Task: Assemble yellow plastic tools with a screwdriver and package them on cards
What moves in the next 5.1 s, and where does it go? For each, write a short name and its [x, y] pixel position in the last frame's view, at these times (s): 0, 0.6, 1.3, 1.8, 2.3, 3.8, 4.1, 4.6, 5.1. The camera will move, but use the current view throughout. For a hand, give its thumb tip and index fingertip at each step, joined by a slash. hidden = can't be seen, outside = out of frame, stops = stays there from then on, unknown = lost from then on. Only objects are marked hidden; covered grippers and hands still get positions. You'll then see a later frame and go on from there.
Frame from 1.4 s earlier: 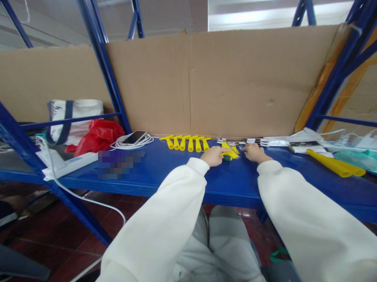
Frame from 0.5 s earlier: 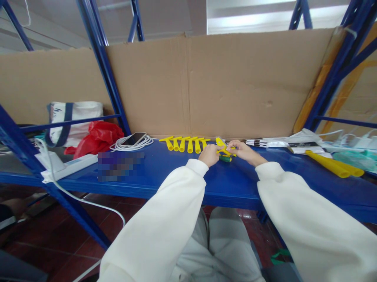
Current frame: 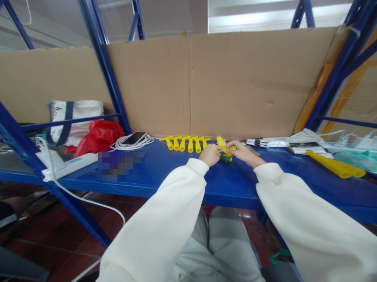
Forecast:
yellow plastic T-shaped scraper: [220, 145] [219, 142] [218, 139] [214, 157] [216, 158] [218, 159] [218, 158] [217, 158] [214, 156]
left hand: [218, 153]/[224, 147] [217, 151]/[224, 141] [215, 150]/[223, 136] [220, 154]/[218, 140] [225, 153]/[223, 138] [228, 156]/[231, 142] [228, 156]/[231, 141] [227, 155]/[229, 141] [222, 150]/[219, 139]
right hand: [225, 149]/[227, 148] [225, 145]/[229, 148] [233, 139]/[232, 142] [249, 153]/[244, 152] [246, 153]/[242, 154] [228, 142]/[232, 140] [229, 142]/[229, 138] [228, 142]/[227, 142] [225, 151]/[230, 153]

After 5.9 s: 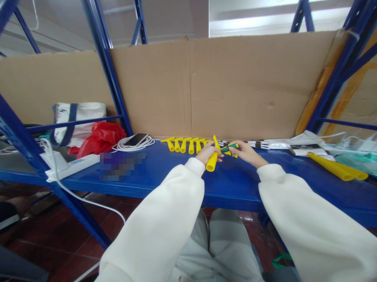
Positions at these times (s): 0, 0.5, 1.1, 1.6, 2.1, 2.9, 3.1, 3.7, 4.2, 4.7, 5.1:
green and yellow screwdriver: [230, 147] [243, 139] [244, 137] [244, 138] [245, 138] [239, 138] stops
right hand: [227, 148]/[229, 146] [249, 128]/[251, 135] [251, 126]/[254, 136] [251, 126]/[254, 136] [252, 126]/[255, 136] [249, 128]/[249, 137] stops

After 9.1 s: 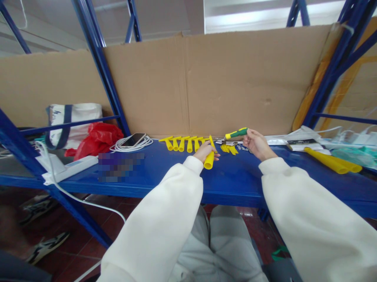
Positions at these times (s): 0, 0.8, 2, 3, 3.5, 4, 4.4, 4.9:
green and yellow screwdriver: [235, 134] [235, 134] [236, 136] [235, 135] [236, 135] [236, 136] [240, 137] [233, 144]
right hand: [243, 127]/[247, 132] [244, 126]/[247, 132] [244, 126]/[249, 133] [244, 126]/[249, 134] [244, 124]/[249, 134] [240, 128]/[245, 134] [242, 127]/[249, 134] [234, 135]/[241, 140]

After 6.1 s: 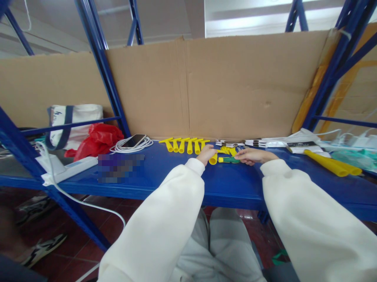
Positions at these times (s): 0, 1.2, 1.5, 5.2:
yellow plastic T-shaped scraper: [214, 157] [214, 158] [214, 158] [187, 142]
black and white packaging card: hidden [220, 142] [224, 135] [213, 143]
left hand: [217, 152]/[216, 143] [209, 144]/[211, 140] [209, 143]/[210, 139] [197, 134]/[194, 138]
right hand: [231, 160]/[239, 159] [223, 144]/[221, 142] [229, 137]/[228, 134] [226, 143]/[227, 145]

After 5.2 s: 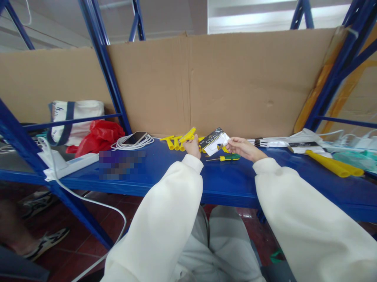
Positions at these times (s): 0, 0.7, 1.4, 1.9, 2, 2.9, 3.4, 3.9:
yellow plastic T-shaped scraper: [188, 140] [221, 151] [228, 155] [234, 157] [235, 160] [228, 159] [227, 155] [234, 158]
black and white packaging card: [214, 142] [214, 139] [218, 134] [218, 138] [218, 140] [220, 140] [216, 139] [219, 140]
left hand: [198, 133]/[195, 136] [206, 135]/[204, 137] [205, 130]/[216, 132] [216, 137]/[215, 139] [216, 139]/[216, 140] [218, 142]/[219, 138] [215, 142]/[214, 133] [215, 142]/[215, 134]
right hand: [227, 142]/[229, 144] [225, 143]/[227, 145] [227, 137]/[230, 139] [227, 138]/[230, 138] [226, 138]/[229, 138] [226, 141]/[225, 138] [223, 144]/[222, 138] [221, 149]/[218, 148]

